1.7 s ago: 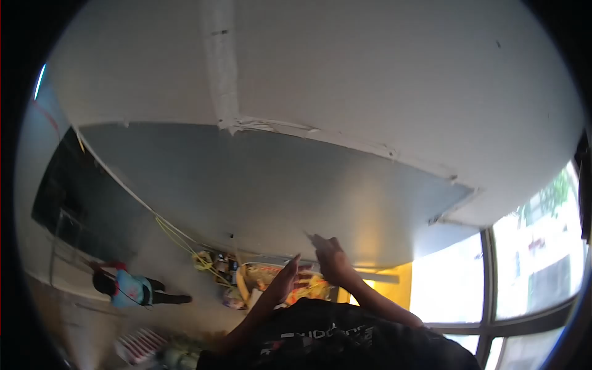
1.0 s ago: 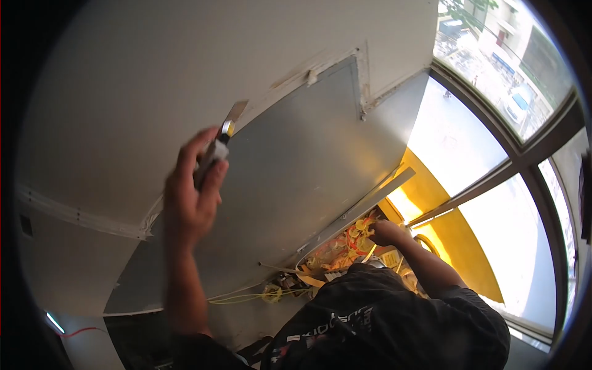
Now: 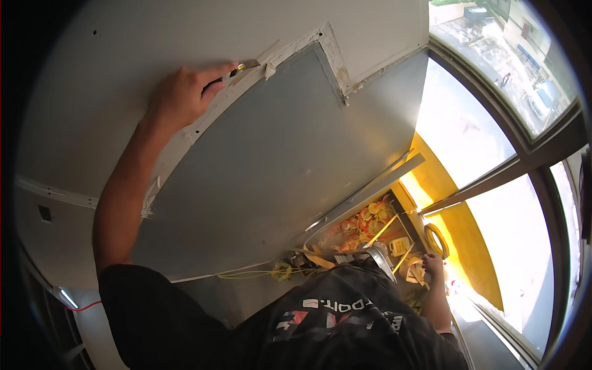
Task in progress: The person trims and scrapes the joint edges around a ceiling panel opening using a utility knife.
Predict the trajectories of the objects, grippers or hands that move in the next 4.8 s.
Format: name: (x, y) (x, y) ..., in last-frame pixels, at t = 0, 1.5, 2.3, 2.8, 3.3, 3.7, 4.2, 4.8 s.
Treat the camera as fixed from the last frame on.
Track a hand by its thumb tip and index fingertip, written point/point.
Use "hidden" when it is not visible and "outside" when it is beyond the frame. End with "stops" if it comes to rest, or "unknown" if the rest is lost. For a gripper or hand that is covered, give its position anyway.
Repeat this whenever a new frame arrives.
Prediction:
black and silver utility knife: (228, 75) (215, 86) (216, 79) (187, 119) (198, 98) (197, 102) (198, 91) (199, 98)
left hand: (221, 85)/(232, 66) (205, 101)/(217, 80) (209, 89)/(223, 72) (180, 122)/(193, 106) (192, 106)/(205, 88) (188, 112)/(201, 92) (187, 100)/(199, 82) (192, 106)/(205, 89)
right hand: (425, 256)/(424, 257) (411, 266)/(411, 266) (415, 264)/(415, 265) (413, 264)/(413, 266) (412, 261)/(412, 261) (401, 265)/(403, 264) (411, 259)/(411, 260) (404, 262)/(405, 262)

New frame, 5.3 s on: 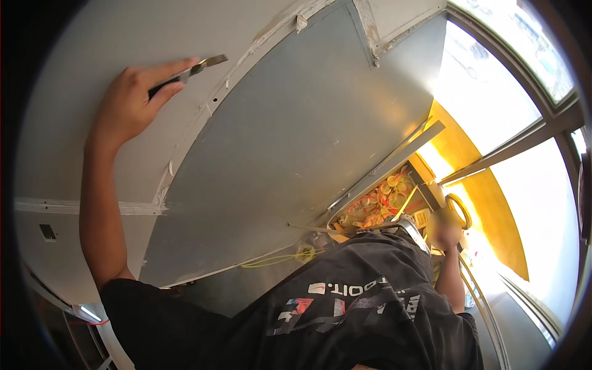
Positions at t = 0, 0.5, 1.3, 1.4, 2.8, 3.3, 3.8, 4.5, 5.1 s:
black and silver utility knife: (187, 74) (203, 71) (192, 83) (193, 84) (173, 138) (278, 6) (275, 11) (274, 12) (248, 32)
left hand: (177, 84)/(191, 60) (188, 81)/(201, 61) (181, 91)/(197, 70) (181, 95)/(195, 75) (162, 141)/(174, 120) (265, 13)/outside (267, 15)/(278, 3) (265, 15)/(279, 1) (240, 27)/(258, 13)
right hand: (437, 227)/(438, 227) (434, 230)/(435, 228) (439, 223)/(439, 222) (436, 226)/(436, 225) (439, 240)/(439, 239) (443, 233)/(443, 233) (449, 254)/(449, 256) (442, 240)/(443, 239) (453, 249)/(451, 250)

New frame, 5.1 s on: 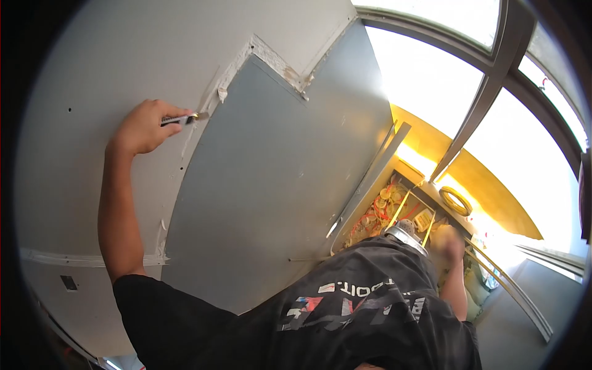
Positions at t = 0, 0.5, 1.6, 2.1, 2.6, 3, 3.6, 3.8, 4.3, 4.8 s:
black and silver utility knife: (183, 119) (199, 87) (195, 90) (203, 87) (190, 116) (186, 105) (187, 108) (184, 117) (192, 100) (195, 102)
left hand: (176, 118)/(186, 102) (194, 92)/(204, 79) (188, 97)/(199, 82) (197, 93)/(207, 82) (185, 117)/(195, 104) (181, 113)/(190, 98) (179, 117)/(188, 101) (178, 125)/(185, 109) (183, 108)/(195, 95) (186, 108)/(197, 95)
right hand: (445, 239)/(444, 241) (441, 234)/(440, 236) (443, 238)/(442, 240) (438, 241)/(437, 243) (433, 241)/(433, 242) (437, 233)/(437, 235) (426, 236)/(426, 237) (422, 227)/(423, 228) (433, 232)/(433, 233) (423, 230)/(422, 232)

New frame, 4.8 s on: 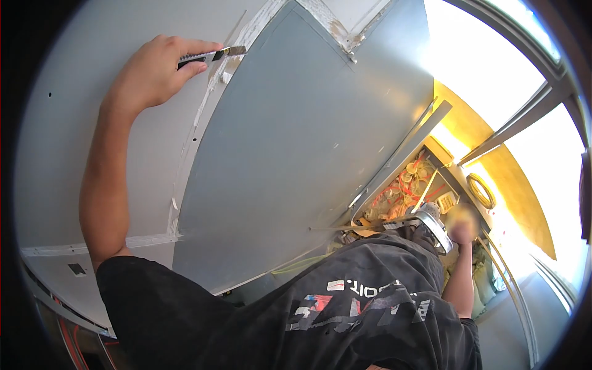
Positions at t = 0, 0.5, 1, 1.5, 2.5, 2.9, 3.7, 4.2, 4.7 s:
black and silver utility knife: (210, 56) (194, 74) (207, 61) (195, 86) (194, 77) (175, 159) (310, 228) (323, 224) (433, 170)
left hand: (197, 65)/(214, 47) (184, 76)/(202, 56) (193, 69)/(213, 52) (185, 104)/(194, 84) (185, 89)/(197, 68) (171, 169)/(180, 144) (327, 245)/(304, 223) (347, 251)/(324, 232) (171, 261)/(159, 260)
right hand: (453, 223)/(453, 224) (463, 225)/(462, 225) (465, 232)/(463, 234) (459, 216)/(459, 217) (458, 233)/(458, 233) (460, 221)/(459, 224) (321, 238)/(323, 237) (334, 230)/(334, 231) (432, 163)/(431, 173)

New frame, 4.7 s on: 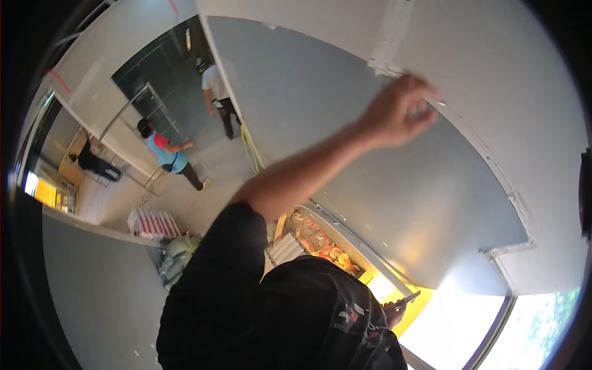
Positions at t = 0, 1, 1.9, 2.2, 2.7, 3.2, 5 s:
black and silver utility knife: (401, 303) hidden hidden hidden hidden hidden (375, 286)

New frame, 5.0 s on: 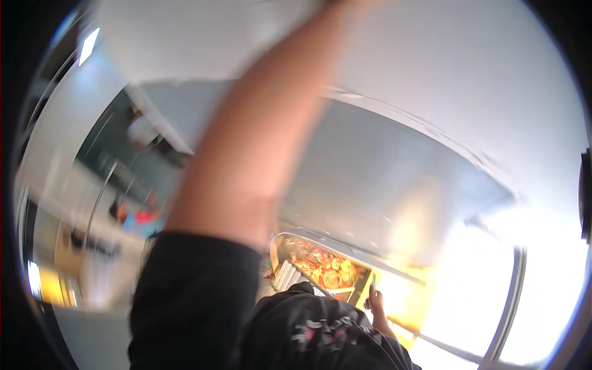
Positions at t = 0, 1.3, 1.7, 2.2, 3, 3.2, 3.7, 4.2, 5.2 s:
black and silver utility knife: (373, 291) (470, 184) (424, 184) (476, 182) (470, 181) (470, 177) (444, 174) (467, 176) (464, 174)
right hand: (371, 286)/(370, 294) (469, 182)/(462, 190) (422, 189)/(421, 198) (474, 188)/(467, 194) (468, 186)/(458, 191) (467, 182)/(459, 188) (448, 177)/(440, 185) (465, 181)/(458, 189) (460, 178)/(454, 186)

